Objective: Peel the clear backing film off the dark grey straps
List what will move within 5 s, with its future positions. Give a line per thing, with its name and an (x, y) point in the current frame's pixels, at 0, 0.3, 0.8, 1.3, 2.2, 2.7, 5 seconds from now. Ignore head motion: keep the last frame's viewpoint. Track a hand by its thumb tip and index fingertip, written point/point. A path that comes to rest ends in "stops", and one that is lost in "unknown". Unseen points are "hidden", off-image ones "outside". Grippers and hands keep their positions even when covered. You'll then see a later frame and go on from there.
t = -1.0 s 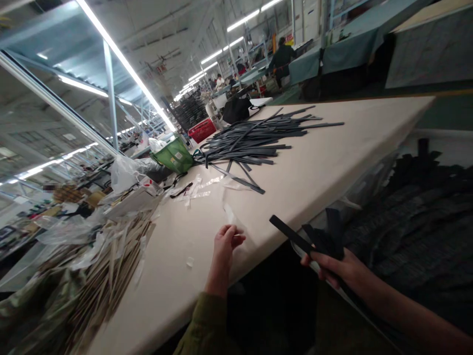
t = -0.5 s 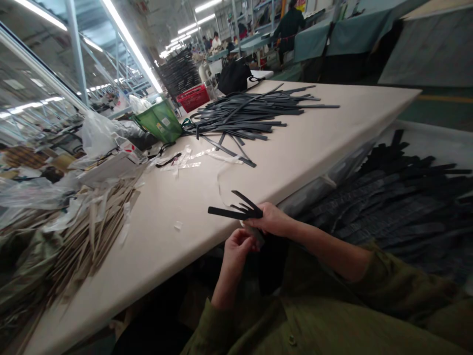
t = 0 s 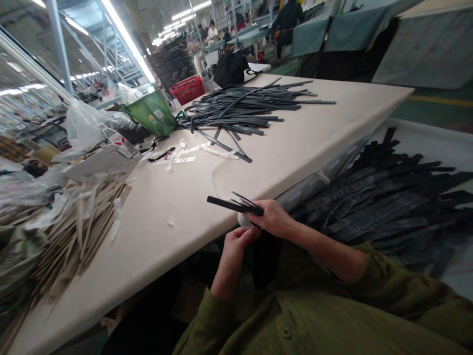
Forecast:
bunch of dark grey straps: (253, 208) (304, 226) (294, 241) (315, 242) (325, 257) (327, 265) (368, 253)
dark grey strap: (228, 204) (265, 217) (265, 228) (266, 229) (259, 226) (264, 228) (262, 252)
clear film strip: (220, 192) (214, 198) (211, 195) (204, 192) (205, 179) (225, 193) hidden
left hand: (257, 228)/(257, 230) (239, 214)/(240, 220) (238, 210)/(240, 215) (240, 211)/(242, 213) (271, 227)/(276, 228) (281, 235)/(287, 235) (250, 188)/(251, 184)
right hand: (246, 214)/(247, 218) (285, 228)/(288, 239) (287, 242)/(289, 249) (295, 243)/(306, 257) (303, 256)/(311, 270) (307, 264)/(311, 274) (339, 257)/(324, 254)

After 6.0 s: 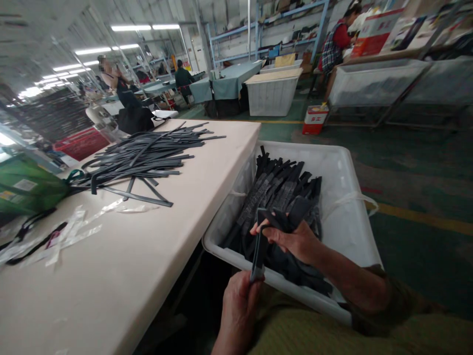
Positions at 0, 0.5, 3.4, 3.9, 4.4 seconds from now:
bunch of dark grey straps: (288, 220) (330, 167) (181, 274) (187, 272) (185, 264)
dark grey strap: (256, 271) (277, 215) hidden hidden hidden
left hand: (259, 279)/(266, 279) (247, 283)/(241, 264) (213, 291)/(224, 268) (208, 294)/(213, 271) (198, 288)/(201, 272)
right hand: (261, 230)/(255, 234) (304, 165)/(300, 165) (154, 300)/(157, 295) (169, 287)/(176, 286) (173, 286)/(183, 279)

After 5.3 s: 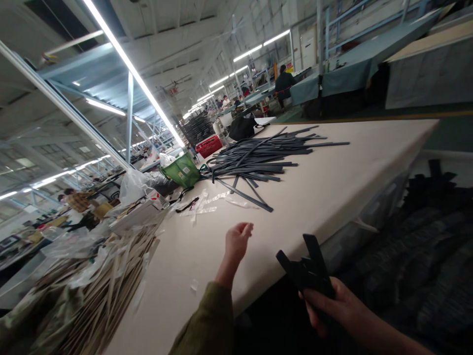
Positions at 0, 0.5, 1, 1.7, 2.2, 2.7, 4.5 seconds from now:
bunch of dark grey straps: (314, 280) (324, 274) (321, 265) (293, 217) (293, 221) (294, 223) hidden
clear film strip: (238, 203) (244, 217) (242, 241) (230, 233) hidden hidden hidden
left hand: (251, 224)/(253, 227) (247, 222)/(249, 223) (198, 233)/(203, 233) (231, 240)/(230, 242) (177, 282)/(173, 264) (184, 259)/(185, 254) (215, 211)/(213, 205)
right hand: (301, 287)/(302, 302) (312, 276)/(309, 294) (304, 274)/(307, 282) (282, 222)/(284, 226) (283, 226)/(286, 229) (286, 228)/(287, 230) unknown

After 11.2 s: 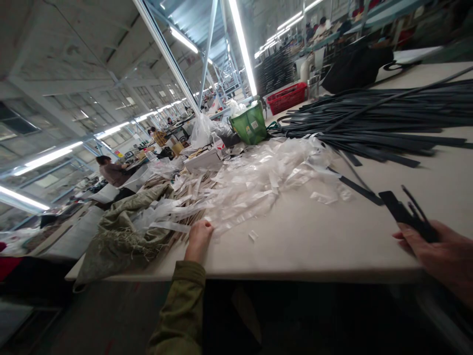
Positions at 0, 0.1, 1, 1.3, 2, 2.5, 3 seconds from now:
bunch of dark grey straps: (415, 224) (417, 227) (357, 284) (344, 282) outside outside outside
dark grey strap: hidden hidden (321, 269) (317, 271) (356, 340) (349, 320) (377, 333)
clear film strip: (222, 219) (221, 216) (306, 238) (310, 239) (288, 251) (295, 254) (292, 254)
left hand: (212, 227)/(211, 228) (212, 222)/(211, 224) (341, 322)/(335, 315) (357, 345)/(356, 347) (316, 281)/(317, 289) (361, 326)/(362, 330) outside
right hand: (399, 231)/(402, 231) (399, 232)/(402, 231) (342, 299)/(327, 294) (335, 297)/(327, 289) outside outside outside

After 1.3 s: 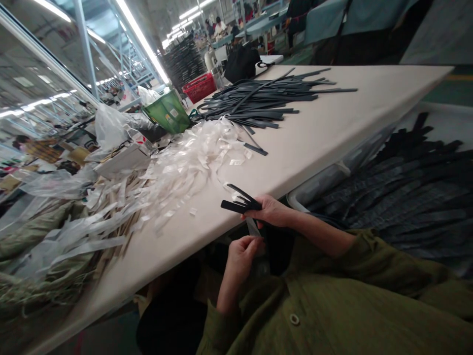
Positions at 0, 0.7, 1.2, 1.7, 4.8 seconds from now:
bunch of dark grey straps: (248, 204) (278, 233) (275, 232) (300, 241) hidden
dark grey strap: (233, 206) (258, 233) (254, 225) (268, 224) hidden
clear film strip: (229, 189) (215, 204) (219, 202) (218, 205) hidden
left hand: (262, 238)/(264, 241) (235, 213)/(239, 220) (258, 224)/(262, 228) (283, 233)/(290, 236) unknown
right hand: (242, 215)/(242, 215) (271, 245)/(283, 253) (268, 239)/(279, 249) (290, 247)/(304, 261) unknown

